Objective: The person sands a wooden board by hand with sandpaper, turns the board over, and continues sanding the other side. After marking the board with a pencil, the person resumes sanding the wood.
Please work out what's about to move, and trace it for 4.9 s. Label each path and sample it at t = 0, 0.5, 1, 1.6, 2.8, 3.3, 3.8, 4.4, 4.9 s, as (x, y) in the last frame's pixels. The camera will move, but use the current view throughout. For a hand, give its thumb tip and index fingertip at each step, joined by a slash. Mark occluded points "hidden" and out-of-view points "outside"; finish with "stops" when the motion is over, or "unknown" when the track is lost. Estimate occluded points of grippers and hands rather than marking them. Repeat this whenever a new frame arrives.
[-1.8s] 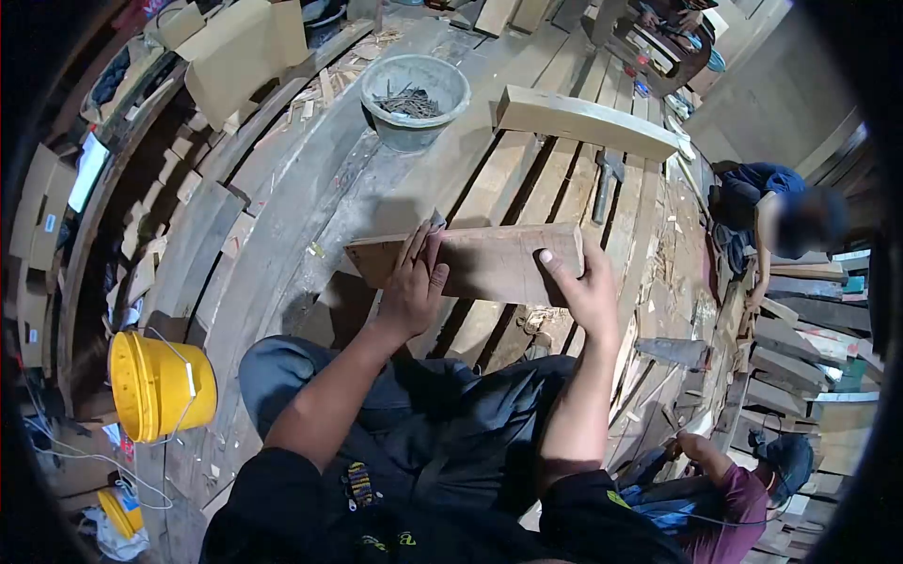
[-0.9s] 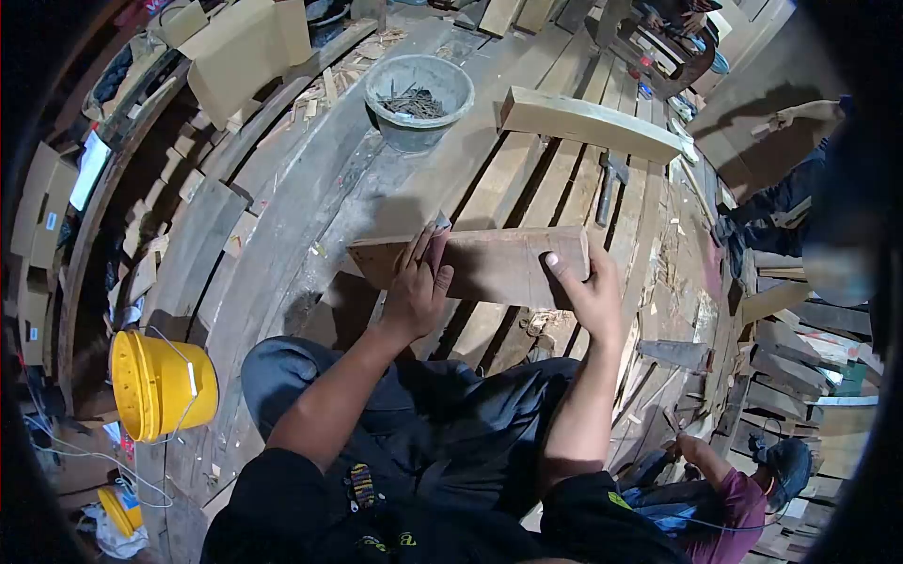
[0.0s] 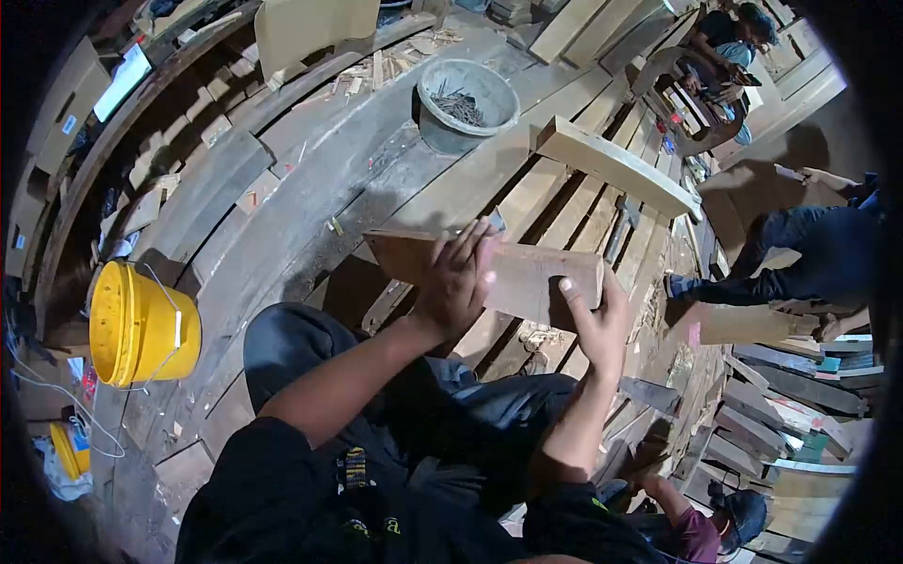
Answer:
wooden board: (491, 276) (491, 278) (499, 277) (517, 284) (547, 292) (536, 327) (524, 335) (507, 327) (516, 314)
reddish sandpaper: (490, 240) (510, 253) (494, 241) hidden (463, 258) (266, 247) (318, 275) (300, 279) (264, 241)
left hand: (498, 285)/(494, 240) (506, 291)/(507, 245) (501, 282)/(493, 246) (474, 258)/(466, 224) (467, 276)/(458, 247) (273, 261)/(257, 238) (323, 303)/(312, 270) (294, 301)/(300, 266) (238, 252)/(257, 220)
right hand: (566, 281)/(578, 267) (569, 282)/(582, 265) (583, 280)/(596, 263) (589, 273)/(597, 260) (589, 284)/(594, 264) (584, 325)/(581, 312) (576, 342)/(580, 328) (558, 337)/(563, 328) (575, 329)/(577, 324)

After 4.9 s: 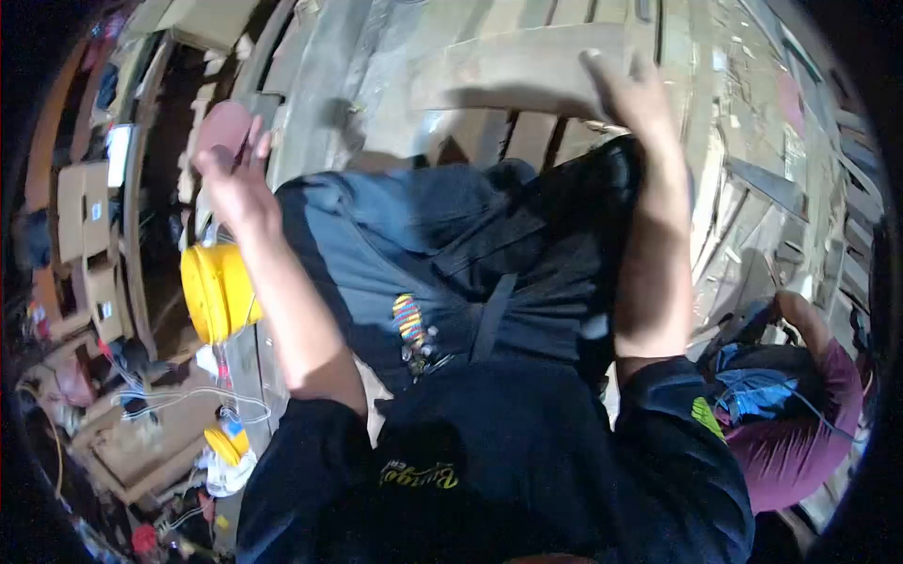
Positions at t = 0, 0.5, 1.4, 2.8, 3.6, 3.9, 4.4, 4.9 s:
wooden board: (515, 68) (565, 63) (542, 71) (534, 81) (528, 88) (563, 96) (524, 92) (532, 85)
reddish sandpaper: (226, 133) (480, 47) (500, 79) (480, 87) (488, 91) (480, 87) (466, 81) (452, 75)
left hand: (201, 150)/(219, 125) (494, 57)/(496, 36) (515, 93)/(507, 63) (505, 106)/(494, 89) (496, 98)/(479, 73) (483, 80)/(472, 73) (438, 79)/(431, 69) (464, 88)/(456, 92)
right hand: (590, 54)/(605, 59) (600, 46)/(604, 48) (606, 40)/(600, 50) (617, 44)/(612, 45) (623, 45)/(617, 44) (623, 40)/(616, 38) (610, 46)/(607, 47) (625, 42)/(619, 44)

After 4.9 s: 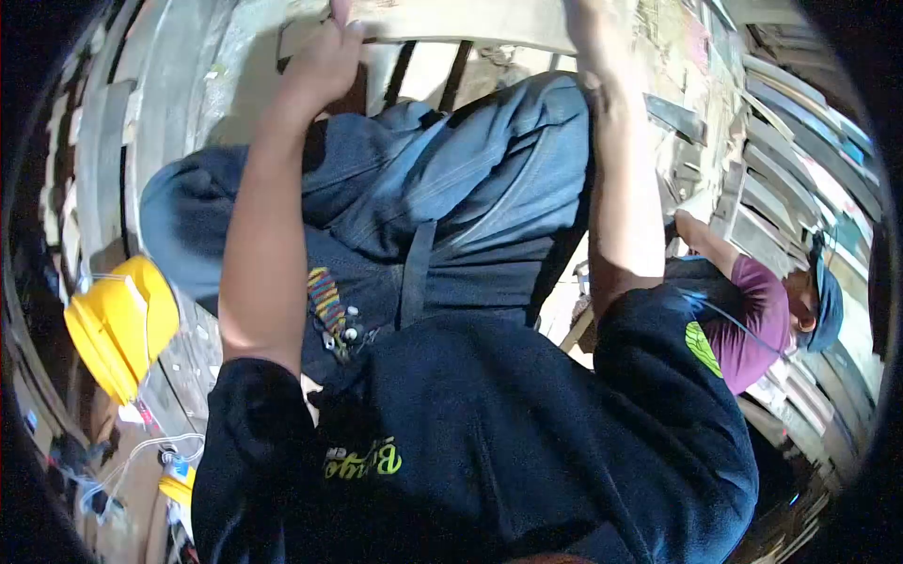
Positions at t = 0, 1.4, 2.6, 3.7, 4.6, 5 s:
wooden board: (444, 17) (471, 5) (482, 2) (484, 5) (466, 2) (470, 6)
reddish sandpaper: (340, 10) (351, 17) (366, 16) (378, 23) stops
left hand: (357, 24)/(342, 30) (364, 30)/(357, 23) (379, 29)/(366, 21) (390, 44)/(377, 30) (387, 51)/(378, 23) (393, 46)/(385, 17)

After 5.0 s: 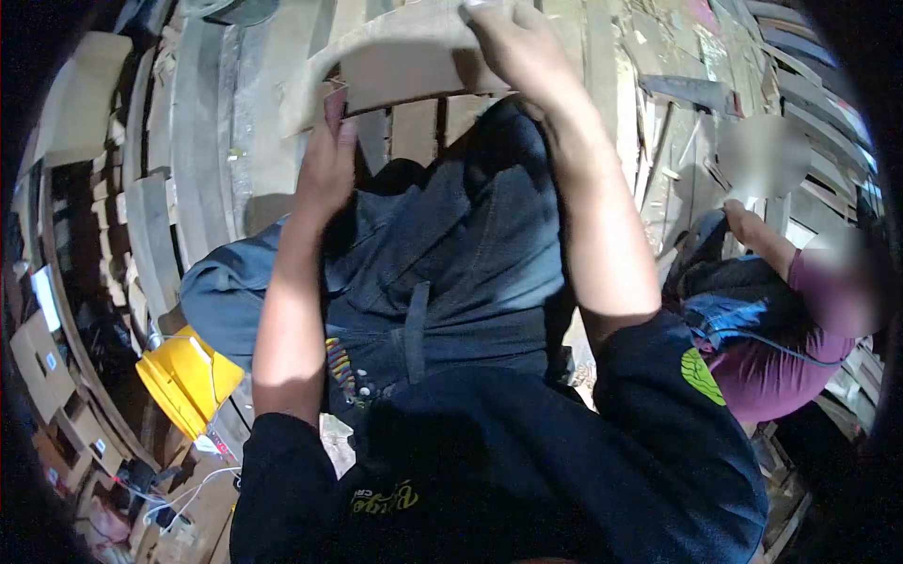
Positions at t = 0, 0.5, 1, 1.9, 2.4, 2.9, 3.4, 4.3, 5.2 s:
wooden board: (399, 59) (393, 66) (378, 69) (353, 76) (366, 73) (353, 80) (331, 90) (326, 89) (348, 76)
reddish sandpaper: (334, 103) (363, 104) (339, 99) (351, 79) (338, 81) (354, 87) (269, 103) (278, 95) (289, 90)
left hand: (346, 123)/(336, 93) (366, 131)/(356, 89) (350, 121)/(339, 97) (390, 134)/(358, 79) (399, 134)/(341, 83) (415, 161)/(355, 87) (311, 113)/(267, 80) (326, 107)/(310, 73) (325, 103)/(304, 71)
right hand: (474, 3)/outside outside/(473, 1) outside/(472, 10) (448, 5)/(452, 14) (472, 10)/(478, 14) (481, 5)/(487, 11) (532, 31)/outside (607, 275)/(621, 274) (617, 258)/(625, 262)

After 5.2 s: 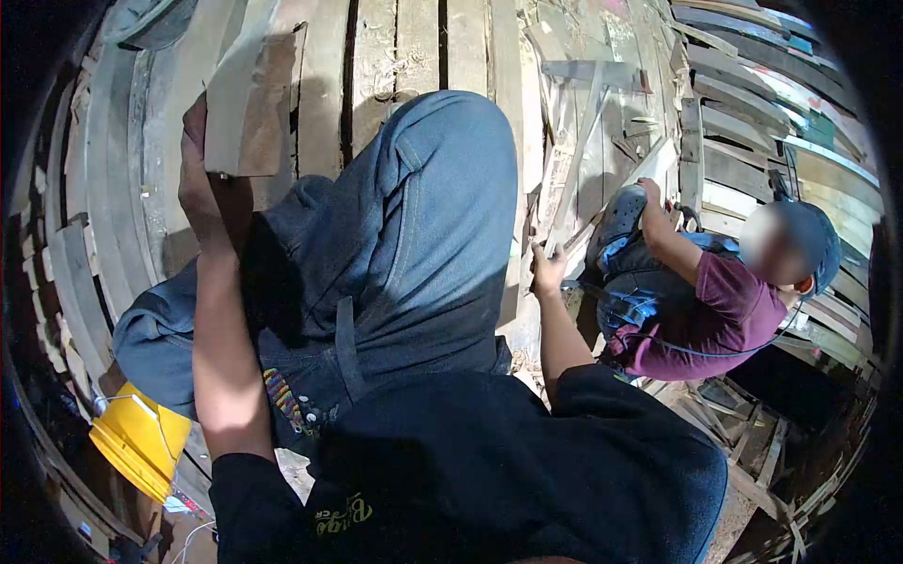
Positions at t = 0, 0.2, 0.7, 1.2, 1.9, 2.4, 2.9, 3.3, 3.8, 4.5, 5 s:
wooden board: (254, 96) (252, 97) (248, 97) (245, 98) (252, 92) (250, 88) (216, 103) (230, 95) (262, 83) (265, 93) (230, 106)
reddish sandpaper: (196, 117) (195, 118) (190, 122) (186, 126) (193, 122) (188, 121) (174, 125) (185, 118) (196, 109) (202, 123) (222, 123)
long thin wood strip: (576, 158) (574, 122) (544, 97) stops
right hand: (534, 242)/(542, 244) (542, 203)/(560, 195) (522, 228)/(551, 223) (515, 212)/(524, 212) (530, 210)/(550, 205) (453, 3)/outside (197, 25)/outside outside outside (269, 7)/outside outside

